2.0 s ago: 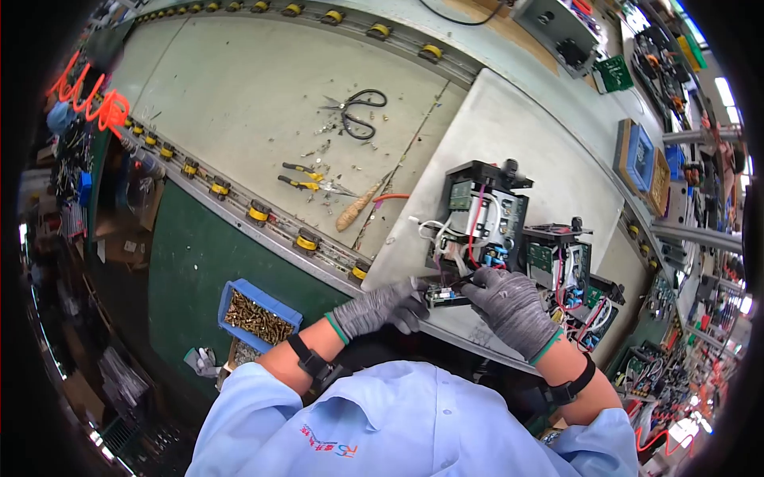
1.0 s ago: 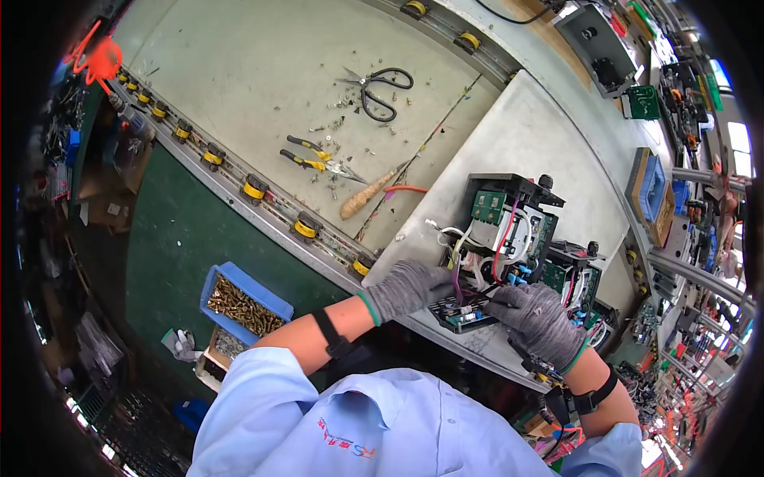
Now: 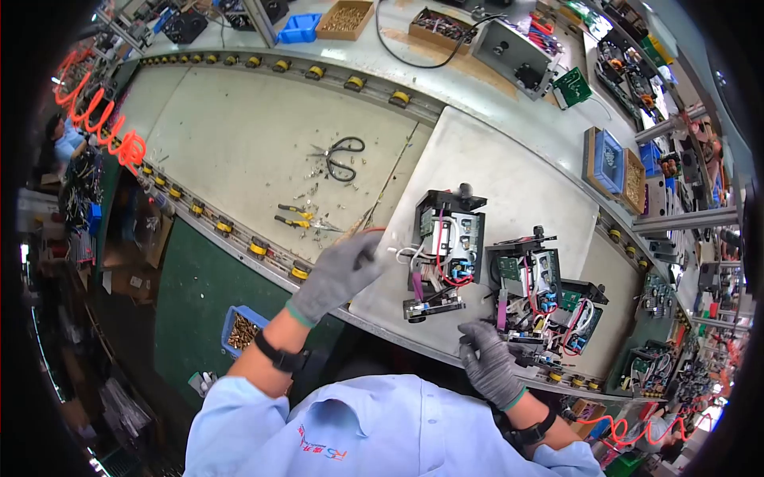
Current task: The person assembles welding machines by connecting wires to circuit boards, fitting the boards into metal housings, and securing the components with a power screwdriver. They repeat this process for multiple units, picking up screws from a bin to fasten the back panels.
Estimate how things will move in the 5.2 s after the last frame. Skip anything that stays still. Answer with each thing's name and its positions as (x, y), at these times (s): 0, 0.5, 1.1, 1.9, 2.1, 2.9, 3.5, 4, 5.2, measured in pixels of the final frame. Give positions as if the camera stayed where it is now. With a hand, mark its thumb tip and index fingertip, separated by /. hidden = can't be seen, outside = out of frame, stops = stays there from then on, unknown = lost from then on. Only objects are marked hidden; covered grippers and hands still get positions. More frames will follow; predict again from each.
grey welding machine: (448, 248) (440, 250) (425, 316) (445, 277) (446, 278) (428, 293) (434, 280) (434, 272) (424, 273)
left hand: (384, 272)/(378, 245) (418, 314)/(419, 277) (419, 355)/(415, 332) (423, 311)/(416, 281) (423, 315)/(418, 285) (391, 339)/(388, 318) (390, 299)/(387, 282) (396, 249)/(397, 231) (394, 300)/(398, 279)
right hand: (469, 348)/(464, 329) (456, 284)/(457, 275) (447, 350)/(443, 348) (474, 308)/(470, 288) (476, 311)/(470, 292) (478, 308)/(473, 292) (477, 311)/(471, 298) (478, 311)/(472, 296) (459, 319)/(456, 294)

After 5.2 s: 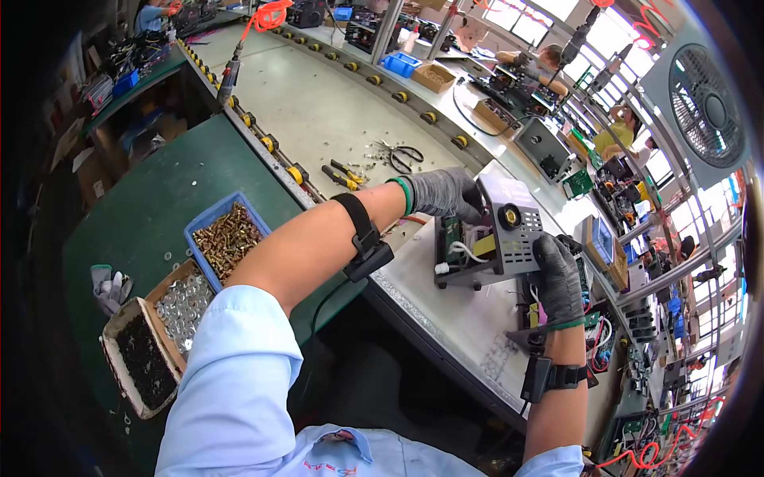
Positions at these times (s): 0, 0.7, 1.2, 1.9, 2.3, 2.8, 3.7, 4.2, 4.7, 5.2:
grey welding machine: (489, 233) (500, 237) (504, 235) (490, 221) (504, 227) stops
grey welding machine: (575, 293) (575, 293) (575, 293) (575, 293) (565, 299) (544, 289) (534, 287) (535, 307) (574, 289) (574, 290)
left hand: (476, 226)/(477, 215) (499, 237)/(484, 231) (496, 225)/(485, 232) (461, 204)/(454, 205) (510, 351)/(511, 331) (503, 340)/(504, 304) (510, 323)/(507, 300) (522, 344)/(523, 323) (569, 301)/(561, 283) (574, 294)/(561, 286)
right hand: (546, 242)/(530, 238) (545, 234)/(531, 238) (545, 235)/(529, 235) (538, 293)/(537, 282) (604, 292)/(604, 295) (572, 284)/(577, 286) (529, 348)/(527, 336) (531, 356)/(535, 349) (613, 310)/(613, 309) (602, 296)/(591, 294)

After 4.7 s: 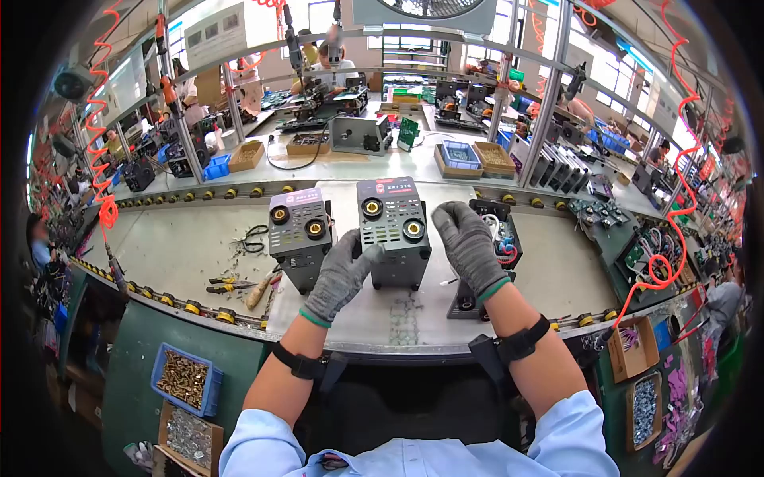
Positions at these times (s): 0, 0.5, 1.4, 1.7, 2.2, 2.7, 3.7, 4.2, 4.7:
grey welding machine: (394, 230) (394, 231) (391, 250) (391, 251) (395, 250) (395, 249) (393, 246) (397, 247) (372, 247)
left hand: (377, 248)/(372, 238) (376, 239)/(374, 239) (411, 309)/(400, 279) (365, 290)/(361, 279) (360, 255)/(362, 260) (333, 203)/(328, 203) (372, 249)/(366, 236) (391, 246)/(395, 235) (387, 295)/(373, 277)
right hand: (432, 216)/(443, 212) (415, 214)/(417, 219) (430, 208)/(428, 211) (429, 208)/(429, 210) (431, 210)/(429, 210) (432, 211)/(431, 210) (412, 232)/(424, 222) (414, 230)/(423, 224) (399, 225)/(411, 228)

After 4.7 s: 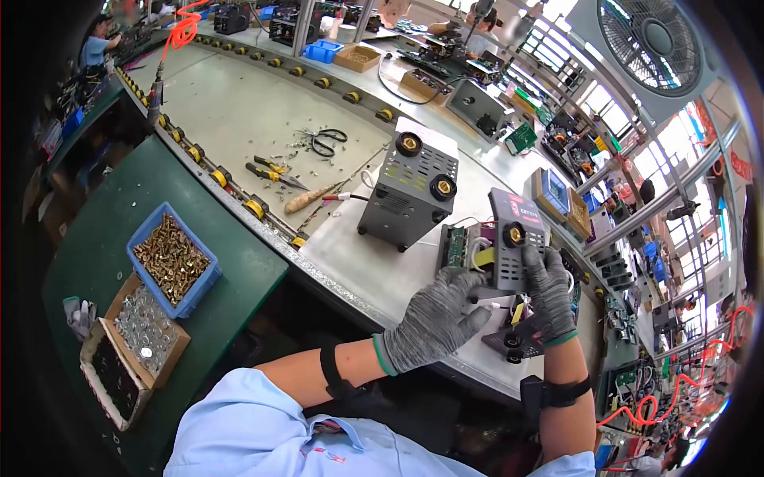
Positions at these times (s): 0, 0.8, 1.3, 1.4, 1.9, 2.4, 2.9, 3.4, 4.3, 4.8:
grey welding machine: (492, 248) (489, 247) (494, 242) (499, 244) (480, 275) (491, 275) (487, 255) (490, 245) (481, 240) (482, 236)
grey welding machine: (519, 334) (519, 334) (519, 334) (519, 334) (519, 334) (519, 334) (519, 334) (519, 334) (519, 334) (540, 306)
left hand: (486, 309)/(480, 281) (490, 269)/(479, 261) (487, 264)/(473, 255) (486, 265)/(473, 258) (498, 336)/(498, 313) (437, 254)/(440, 238) (479, 315)/(473, 282) (471, 260)/(459, 249) (456, 240)/(448, 227) (499, 354)/(507, 330)
right hand: (529, 246)/(526, 249) (533, 236)/(516, 245) (531, 257)/(516, 251) (534, 256)/(518, 250) (552, 260)/(540, 262) (550, 263)/(534, 265) (544, 260)/(528, 272) (530, 255)/(509, 266) (538, 267)/(519, 264) (536, 352)/(541, 343)

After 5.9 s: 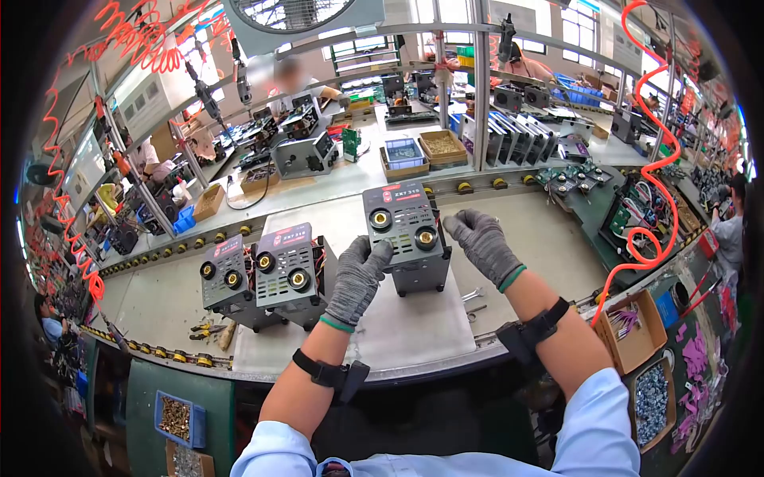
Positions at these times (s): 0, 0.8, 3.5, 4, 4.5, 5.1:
grey welding machine: (408, 236) (415, 233) (405, 251) stops
pneumatic screwdriver with orange hose: (578, 340) (578, 340) hidden hidden hidden (505, 366)
right hand: (440, 224)/(455, 234) (440, 221)/(437, 226) unknown

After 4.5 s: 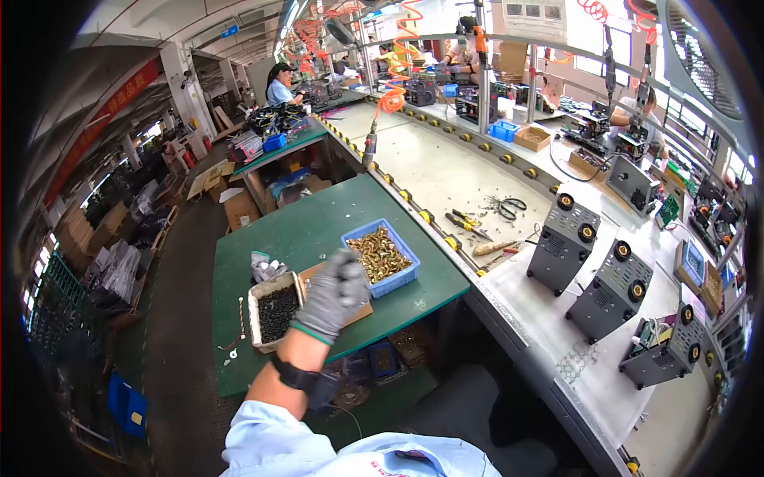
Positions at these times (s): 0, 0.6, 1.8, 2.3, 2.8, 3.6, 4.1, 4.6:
pneumatic screwdriver with orange hose: hidden (636, 466) (637, 458) (636, 459) (634, 453) (634, 444) (633, 449) (631, 452)
handful of small black screws: hidden hidden (642, 370) (659, 369) (666, 350) stops

